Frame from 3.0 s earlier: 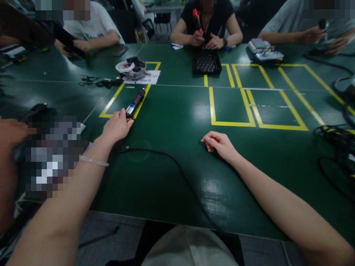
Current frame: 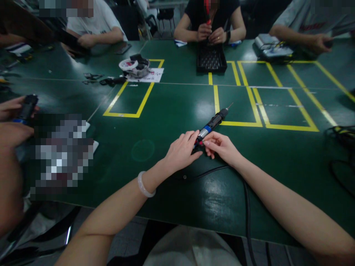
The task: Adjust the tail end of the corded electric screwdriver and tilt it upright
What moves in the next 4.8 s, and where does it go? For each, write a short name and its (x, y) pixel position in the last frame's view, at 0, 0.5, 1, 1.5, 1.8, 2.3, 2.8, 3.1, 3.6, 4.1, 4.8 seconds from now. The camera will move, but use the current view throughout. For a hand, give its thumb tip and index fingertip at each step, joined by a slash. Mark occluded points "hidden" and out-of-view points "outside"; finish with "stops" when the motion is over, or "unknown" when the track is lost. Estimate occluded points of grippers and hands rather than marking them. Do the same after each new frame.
black corded electric screwdriver with blue band: (207, 130) (206, 131) (202, 128) (157, 114) (134, 105) (125, 102) (124, 102) (127, 103) (161, 115) (203, 129) (206, 131)
left hand: (200, 152)/(199, 132) (203, 153)/(199, 132) (196, 147)/(194, 129) (156, 129)/(150, 116) (137, 119)/(129, 111) (131, 114)/(119, 108) (126, 112)/(119, 109) (129, 115)/(123, 112) (160, 129)/(155, 121) (196, 145)/(195, 132) (201, 152)/(199, 135)
right hand: (203, 143)/(204, 144) (203, 152)/(198, 151) (210, 139)/(206, 136) (208, 141)/(204, 139) (208, 141)/(204, 141) (207, 142)/(203, 144) (207, 142)/(203, 144) (207, 142)/(203, 144) (205, 143)/(205, 147) (202, 148)/(197, 142) (204, 141)/(208, 144)

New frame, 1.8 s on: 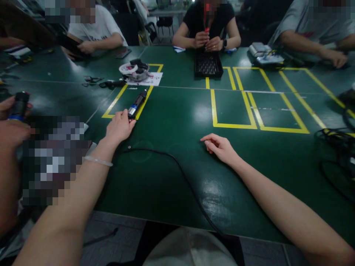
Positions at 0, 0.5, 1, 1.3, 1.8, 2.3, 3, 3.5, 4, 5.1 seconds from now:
black corded electric screwdriver with blue band: (134, 108) (124, 104) (124, 105) (126, 106) (160, 118) (201, 131) (203, 133) (204, 134) (203, 133) (140, 109)
left hand: (136, 121)/(128, 113) (131, 116)/(119, 110) (125, 114)/(119, 112) (128, 117)/(122, 115) (158, 131)/(154, 123) (194, 147)/(192, 134) (198, 153)/(196, 137) (199, 156)/(196, 137) (199, 151)/(195, 138) (140, 123)/(132, 118)
right hand: (205, 142)/(201, 143) (204, 143)/(200, 145) (204, 143)/(200, 145) (204, 144)/(200, 146) (202, 144)/(202, 148) (200, 149)/(194, 143) (201, 143)/(205, 145) (200, 155)/(199, 157) (201, 150)/(200, 154) (205, 144)/(202, 148)

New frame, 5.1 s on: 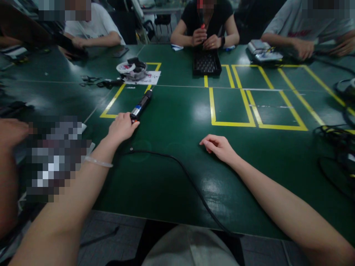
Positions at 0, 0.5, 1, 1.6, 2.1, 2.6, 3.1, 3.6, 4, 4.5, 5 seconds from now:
black corded electric screwdriver with blue band: (138, 109) (123, 104) (123, 104) (141, 114) (191, 130) (203, 132) (202, 132) (202, 131) (202, 132) (202, 132) (175, 120)
left hand: (138, 122)/(130, 118) (124, 117)/(115, 113) (127, 118)/(116, 113) (142, 126)/(135, 123) (185, 145)/(182, 135) (196, 152)/(194, 135) (196, 152)/(195, 135) (195, 152)/(194, 135) (196, 156)/(194, 135) (196, 150)/(193, 137) (169, 135)/(167, 124)
right hand: (203, 142)/(201, 146) (202, 143)/(200, 147) (202, 143)/(200, 147) (201, 143)/(199, 147) (198, 148)/(194, 145) (197, 145)/(200, 147) (198, 142)/(203, 146) (197, 149)/(197, 148) (196, 157)/(194, 153) (203, 143)/(201, 144) (204, 140)/(204, 146)

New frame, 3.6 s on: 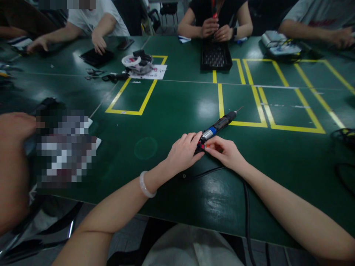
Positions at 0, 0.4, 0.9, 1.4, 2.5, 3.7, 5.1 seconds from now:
black corded electric screwdriver with blue band: (211, 131) (211, 132) (211, 131) (182, 118) (131, 98) (170, 115) (211, 132)
left hand: (202, 152)/(202, 134) (203, 156)/(201, 134) (203, 150)/(200, 136) (176, 133)/(173, 121) (134, 111)/(123, 107) (168, 131)/(162, 123) (202, 153)/(200, 136)
right hand: (205, 149)/(205, 148) (204, 157)/(202, 153) (212, 144)/(209, 144) (213, 141)/(212, 146) (211, 142)/(211, 148) (209, 142)/(211, 148) (206, 147)/(208, 146)

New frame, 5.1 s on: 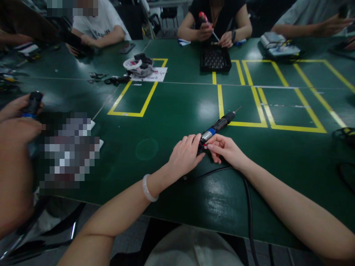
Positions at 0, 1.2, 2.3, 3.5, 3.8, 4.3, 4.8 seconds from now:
black corded electric screwdriver with blue band: (210, 132) (211, 133) (153, 104) (129, 100) (145, 107) (191, 125) (209, 131)
left hand: (202, 153)/(200, 136) (204, 155)/(200, 137) (152, 119)/(144, 111) (133, 111)/(123, 108) (147, 120)/(139, 116) (187, 139)/(182, 131) (202, 150)/(198, 136)
right hand: (206, 147)/(207, 146) (204, 156)/(200, 154) (211, 142)/(209, 146) (210, 142)/(208, 146) (209, 142)/(208, 147) (209, 144)/(207, 144) (203, 149)/(204, 148)

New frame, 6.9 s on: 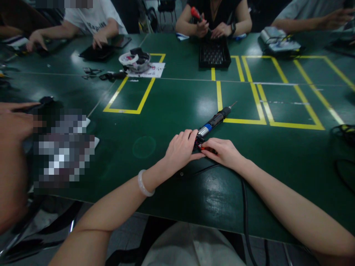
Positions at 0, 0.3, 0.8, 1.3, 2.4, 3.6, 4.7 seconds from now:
black corded electric screwdriver with blue band: (207, 128) (207, 128) (207, 128) (194, 122) (126, 96) (200, 125) (209, 129)
left hand: (202, 154)/(197, 133) (203, 154)/(197, 132) (200, 147)/(196, 133) (185, 139)/(183, 125) (132, 110)/(119, 104) (194, 140)/(191, 131) (201, 151)/(199, 132)
right hand: (202, 151)/(201, 150) (202, 151)/(201, 151) (206, 145)/(204, 144) (208, 140)/(207, 142) (207, 143)/(206, 146) (205, 144)/(203, 141) (203, 144)/(205, 143)

